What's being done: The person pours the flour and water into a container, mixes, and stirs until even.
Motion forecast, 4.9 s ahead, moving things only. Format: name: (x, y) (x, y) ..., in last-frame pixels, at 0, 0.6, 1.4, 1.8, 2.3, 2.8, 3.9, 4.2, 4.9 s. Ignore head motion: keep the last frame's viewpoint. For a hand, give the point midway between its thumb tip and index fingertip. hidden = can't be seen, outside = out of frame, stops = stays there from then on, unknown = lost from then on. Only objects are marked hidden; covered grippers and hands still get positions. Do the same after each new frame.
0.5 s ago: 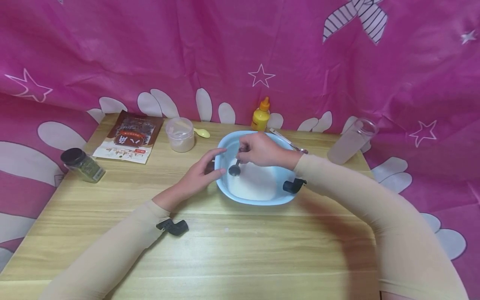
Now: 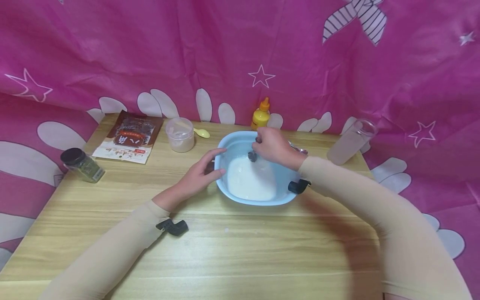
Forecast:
metal stirring spoon: (254, 151) (239, 153) (253, 151) (245, 160) (258, 162) (267, 153) (264, 168) (254, 162) (257, 155)
right hand: (252, 144) (236, 150) (249, 143) (241, 150) (252, 151) (261, 144) (258, 157) (251, 153) (255, 148)

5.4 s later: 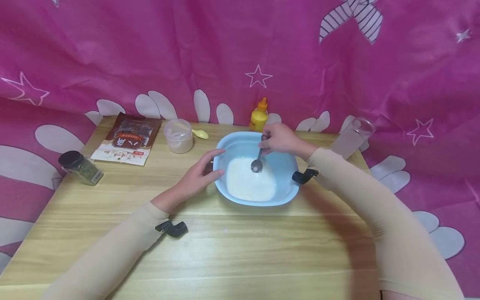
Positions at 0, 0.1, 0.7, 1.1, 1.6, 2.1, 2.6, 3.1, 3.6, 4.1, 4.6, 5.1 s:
metal stirring spoon: (260, 154) (265, 158) (261, 168) (266, 164) (267, 161) (270, 162) (267, 164) (260, 161) (258, 162) (250, 170) (261, 149) (240, 151)
right hand: (256, 147) (259, 149) (258, 156) (260, 154) (260, 152) (262, 155) (258, 159) (253, 155) (252, 155) (245, 160) (260, 141) (237, 148)

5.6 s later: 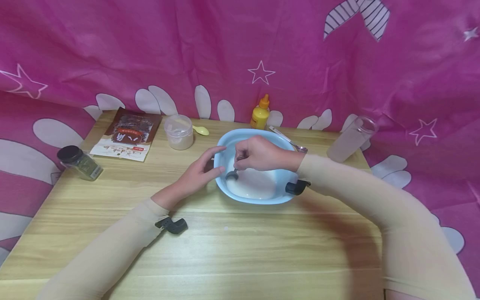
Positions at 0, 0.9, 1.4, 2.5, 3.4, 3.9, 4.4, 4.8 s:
metal stirring spoon: (235, 167) (266, 150) (241, 152) (243, 150) (248, 151) (237, 155) (250, 150) (239, 152)
right hand: (232, 167) (260, 144) (240, 145) (240, 147) (244, 148) (233, 154) (246, 148) (237, 149)

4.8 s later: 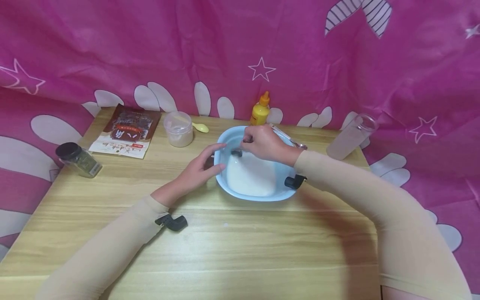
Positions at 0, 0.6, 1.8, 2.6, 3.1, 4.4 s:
metal stirring spoon: (239, 149) (256, 170) (244, 159) (243, 165) (245, 175) (257, 143)
right hand: (237, 146) (251, 158) (240, 148) (237, 153) (236, 162) (251, 135)

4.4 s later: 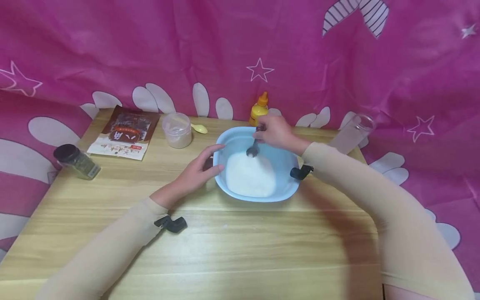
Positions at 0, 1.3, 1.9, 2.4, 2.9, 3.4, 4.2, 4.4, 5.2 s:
metal stirring spoon: (256, 143) (269, 169) (270, 149) (271, 156) (272, 156) (268, 156) (267, 156) (269, 162) (260, 158)
right hand: (250, 136) (260, 167) (264, 146) (264, 152) (265, 149) (263, 148) (261, 148) (262, 151) (257, 149)

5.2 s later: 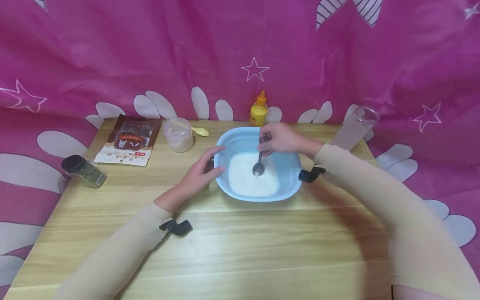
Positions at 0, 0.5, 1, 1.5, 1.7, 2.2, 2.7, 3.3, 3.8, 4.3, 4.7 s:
metal stirring spoon: (260, 157) (264, 165) (265, 162) (271, 156) (269, 168) (235, 156) (260, 145) (246, 145) (235, 163) (264, 176) (272, 149)
right hand: (257, 148) (258, 154) (259, 154) (263, 149) (259, 159) (231, 147) (253, 139) (241, 142) (233, 160) (259, 167) (267, 146)

